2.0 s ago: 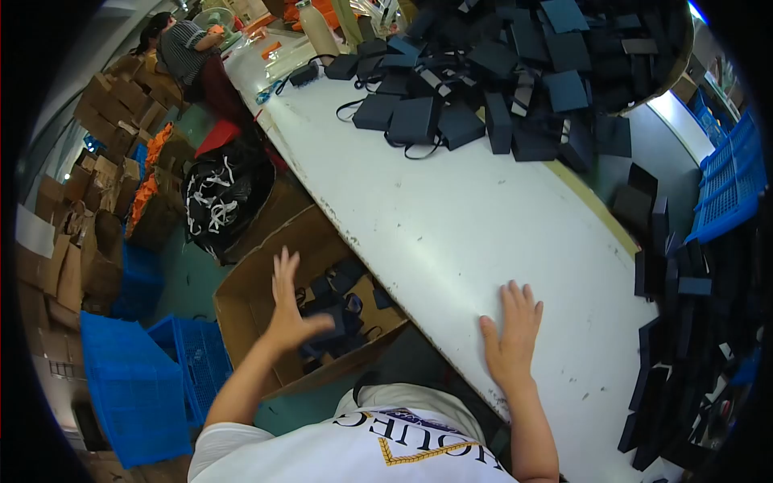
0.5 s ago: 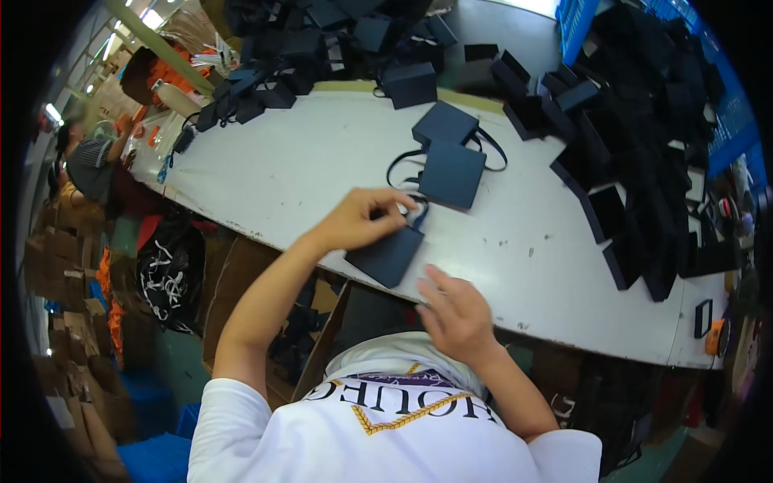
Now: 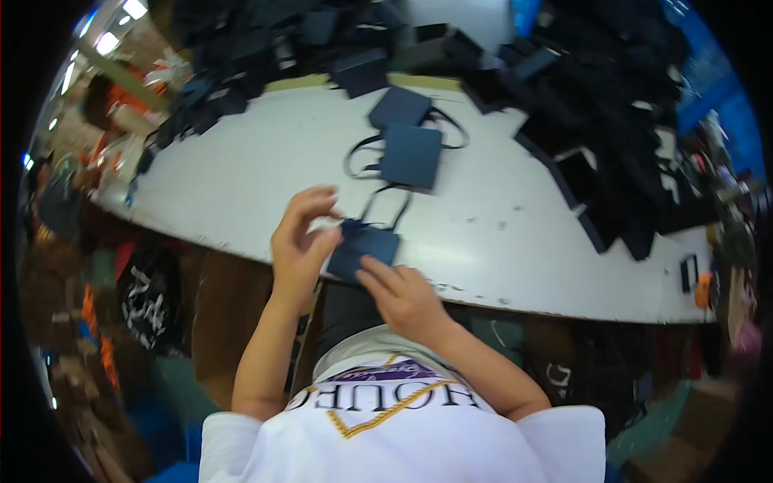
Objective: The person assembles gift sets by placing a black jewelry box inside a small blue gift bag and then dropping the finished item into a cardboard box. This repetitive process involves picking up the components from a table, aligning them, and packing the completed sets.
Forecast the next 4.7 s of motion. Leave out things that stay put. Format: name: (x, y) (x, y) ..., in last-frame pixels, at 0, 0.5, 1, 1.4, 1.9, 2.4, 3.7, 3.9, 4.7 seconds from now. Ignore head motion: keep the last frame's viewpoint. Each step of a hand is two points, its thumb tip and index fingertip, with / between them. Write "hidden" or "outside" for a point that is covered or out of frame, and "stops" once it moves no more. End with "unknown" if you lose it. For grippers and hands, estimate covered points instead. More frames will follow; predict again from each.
small blue gift bag: (364, 254) (369, 256) (353, 261) (353, 267) (349, 260) (350, 263) (343, 253) (341, 256) (271, 292)
black jewelry box: (576, 178) (576, 178) (496, 234) (385, 219) (386, 248) (395, 253) (377, 221) (381, 243) hidden
left hand: (337, 231)/(332, 199) (382, 293)/(356, 263) (365, 292)/(343, 285) (356, 301)/(325, 299) (351, 294)/(322, 286) (351, 299)/(320, 286) (349, 287)/(317, 278) (343, 291)/(316, 269) (287, 317)/(244, 282)
right hand: (382, 300)/(365, 273) (535, 209)/(549, 188) (498, 269)/(504, 268) (404, 251)/(400, 187) (408, 283)/(387, 217) (413, 288)/(401, 214) (389, 250)/(392, 191) (400, 272)/(383, 215) (370, 225)/(383, 140)

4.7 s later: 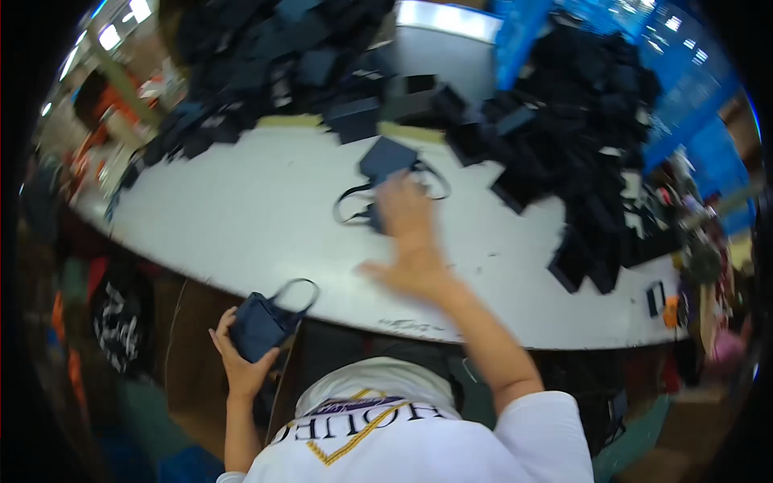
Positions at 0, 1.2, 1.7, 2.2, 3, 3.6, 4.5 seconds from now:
small blue gift bag: (386, 208) (357, 284) (358, 272) (358, 260) (331, 291) (326, 291) (239, 345)
black jewelry box: hidden hidden hidden hidden (368, 253) (357, 276) hidden
left hand: (275, 353)/(234, 316) (376, 313)/(349, 299) unknown
right hand: (363, 268)/(382, 191) (434, 277)/(437, 246) unknown

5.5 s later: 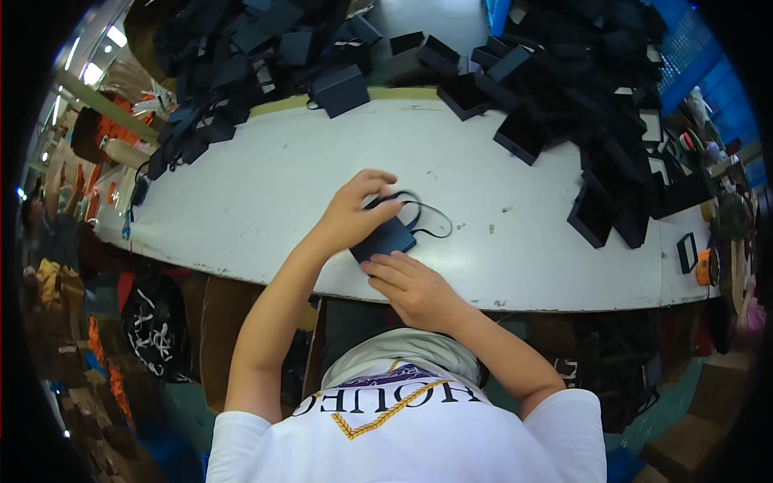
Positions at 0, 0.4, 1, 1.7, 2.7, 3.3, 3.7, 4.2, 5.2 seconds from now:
small blue gift bag: (383, 238) (372, 244) (335, 247) (342, 246) (343, 266) (340, 277) (257, 347) hidden hidden
small blue gift bag: (339, 91) (339, 91) (339, 91) (339, 91) (339, 91) (339, 91) (335, 91) (377, 226) (363, 244)
black jewelry box: hidden hidden (467, 214) (450, 257) (375, 260) hidden hidden hidden hidden
left hand: (393, 213)/(383, 207) (378, 284)/(349, 266) (336, 281)/(315, 271) (338, 287)/(311, 275) (330, 304)/(305, 289) (351, 311)/(320, 290) (267, 351)/(233, 342) (351, 215)/(341, 208) (348, 215)/(340, 213)
right hand: (390, 294)/(376, 279) (433, 220)/(427, 208) (442, 248)/(450, 241) (490, 277)/(442, 226) (401, 280)/(361, 229) (312, 294)/(310, 224) (351, 93)/(335, 68) (391, 249)/(375, 230) (383, 281)/(366, 259)

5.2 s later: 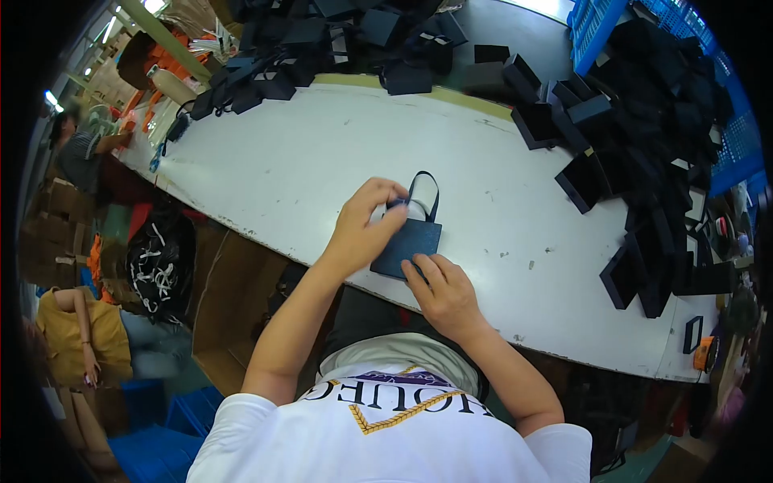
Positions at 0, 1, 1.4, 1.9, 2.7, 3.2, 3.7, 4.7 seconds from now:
small blue gift bag: (407, 248) (395, 239) (391, 239) (388, 240) (386, 238) (398, 257) hidden hidden
small blue gift bag: (408, 78) (408, 78) (408, 78) (408, 78) (408, 78) (408, 78) (408, 78) (425, 225)
black jewelry box: hidden (507, 249) (488, 260) (476, 274) (427, 232) hidden hidden hidden
black jewelry box: (581, 182) (581, 182) (581, 182) (581, 182) (581, 182) (581, 182) (572, 182) (537, 205)
left hand: (404, 217)/(394, 211) (385, 277)/(362, 267) (373, 276)/(351, 265) (373, 277)/(348, 266) (374, 277)/(355, 261) (407, 292)/(398, 239) (266, 275)/(235, 249) (416, 228)/(427, 166)
right hand: (417, 289)/(408, 264) (494, 285)/(489, 268) (505, 247)/(462, 237) (507, 279)/(460, 250) (437, 261)/(427, 191) (378, 272)/(404, 203) (559, 202)/(560, 195) (474, 269)/(478, 239)

